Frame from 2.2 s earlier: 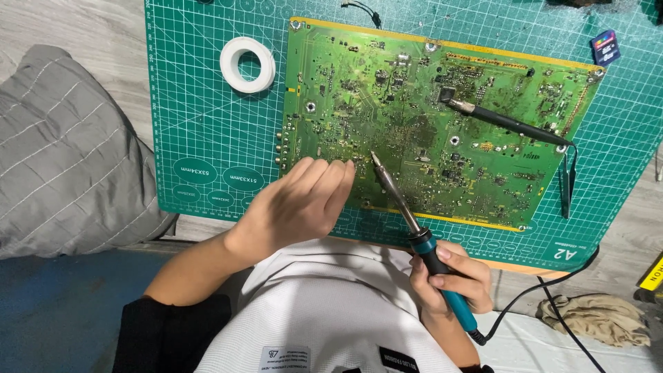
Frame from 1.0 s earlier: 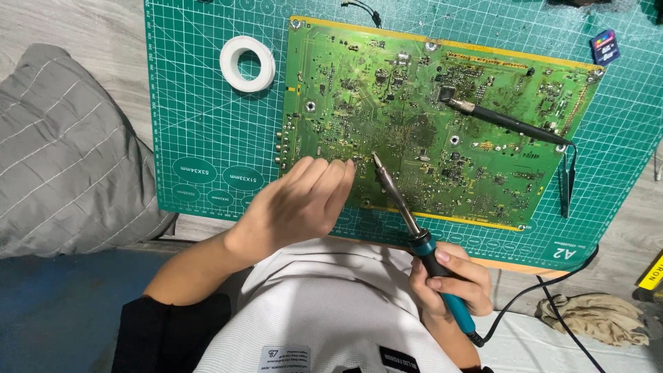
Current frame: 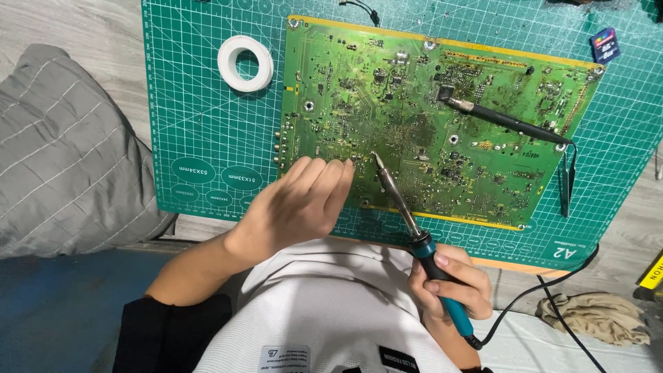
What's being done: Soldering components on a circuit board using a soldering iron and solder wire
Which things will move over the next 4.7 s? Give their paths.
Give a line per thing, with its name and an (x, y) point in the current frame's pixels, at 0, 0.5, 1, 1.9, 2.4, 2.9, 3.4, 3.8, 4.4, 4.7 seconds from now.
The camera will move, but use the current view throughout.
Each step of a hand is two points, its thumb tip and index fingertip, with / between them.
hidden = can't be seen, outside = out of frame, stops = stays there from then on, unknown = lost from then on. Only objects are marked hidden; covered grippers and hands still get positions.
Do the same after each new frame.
teal and black soldering iron: (423, 247) (421, 246) (422, 247) (422, 249) (421, 251) (426, 254) (579, 241) (516, 241) (483, 224) (477, 221)
right hand: (415, 262)/(432, 291) (413, 258)/(431, 290) (415, 263)/(431, 291) (414, 265)/(430, 291) (415, 267)/(431, 292) (420, 270)/(435, 293) (589, 260)/(598, 266) (531, 259)/(569, 270) (498, 244)/(534, 248) (491, 237)/(524, 246)

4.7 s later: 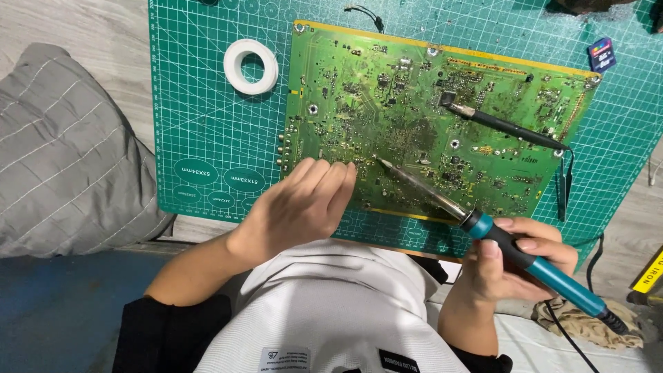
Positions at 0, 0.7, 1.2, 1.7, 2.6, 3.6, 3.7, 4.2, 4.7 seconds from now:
teal and black soldering iron: (479, 224) (472, 221) (470, 224) (466, 228) (459, 233) stops
left hand: (346, 180)/(349, 168) (346, 177)/(347, 170) (346, 174)/(347, 168) (347, 177)/(346, 171) (345, 174)/(343, 172) (344, 169)/(351, 168) (342, 170)/(354, 165) (342, 165)/(350, 159) (347, 171)/(349, 161)
right hand: (493, 240)/(525, 249) (486, 239)/(520, 245) (483, 241)/(518, 248) (478, 246)/(512, 254) (466, 254)/(504, 264) (464, 257)/(501, 265) stops

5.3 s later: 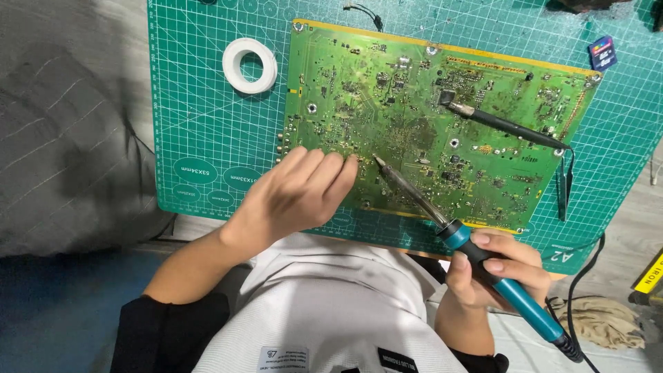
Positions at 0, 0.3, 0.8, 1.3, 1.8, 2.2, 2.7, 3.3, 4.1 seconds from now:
left hand: (344, 168)/(348, 160) (344, 168)/(345, 163) (344, 168)/(345, 163) (343, 168)/(345, 161) (340, 168)/(339, 169) (339, 166)/(340, 166) (337, 165)/(339, 167) (338, 165)/(338, 170) (336, 166)/(342, 163)

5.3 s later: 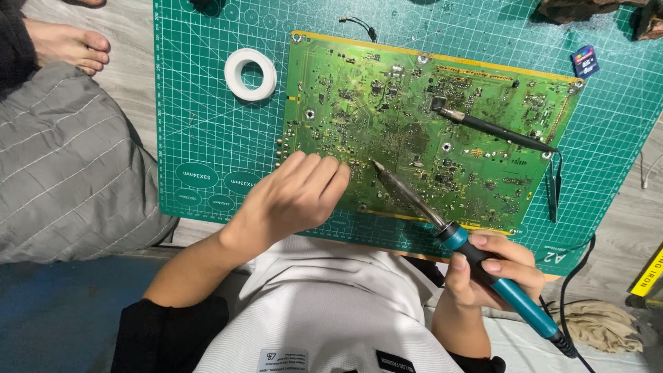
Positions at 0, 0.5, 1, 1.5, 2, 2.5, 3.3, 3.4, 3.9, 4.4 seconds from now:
teal and black soldering iron: (454, 237) (450, 234) (450, 237) (450, 237) (449, 239) (449, 242) (449, 247) (450, 249) (461, 254) (464, 254)
right hand: (460, 259)/(494, 267) (455, 255)/(490, 264) (455, 258)/(490, 267) (457, 258)/(490, 269) (454, 261)/(490, 269) (453, 264)/(488, 272) (454, 270)/(489, 278) (454, 272)/(490, 280) (467, 277)/(504, 289) (470, 278)/(507, 286)

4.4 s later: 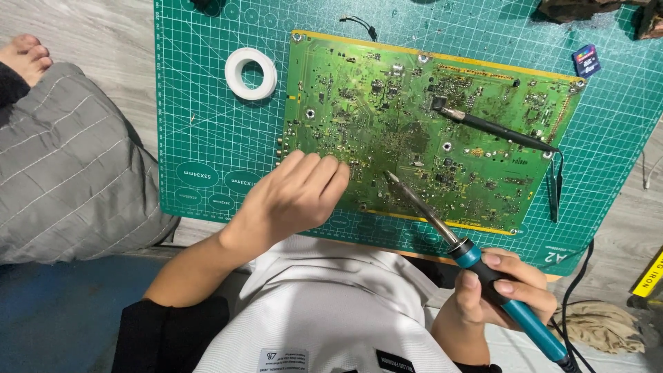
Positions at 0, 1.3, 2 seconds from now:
teal and black soldering iron: (465, 254) (531, 246) (564, 238)
left hand: (335, 168)/(338, 167) (309, 163)/(277, 144) (268, 112)/(247, 30)
right hand: (471, 278)/(508, 286) (544, 268)/(574, 278) (578, 256)/(600, 253)

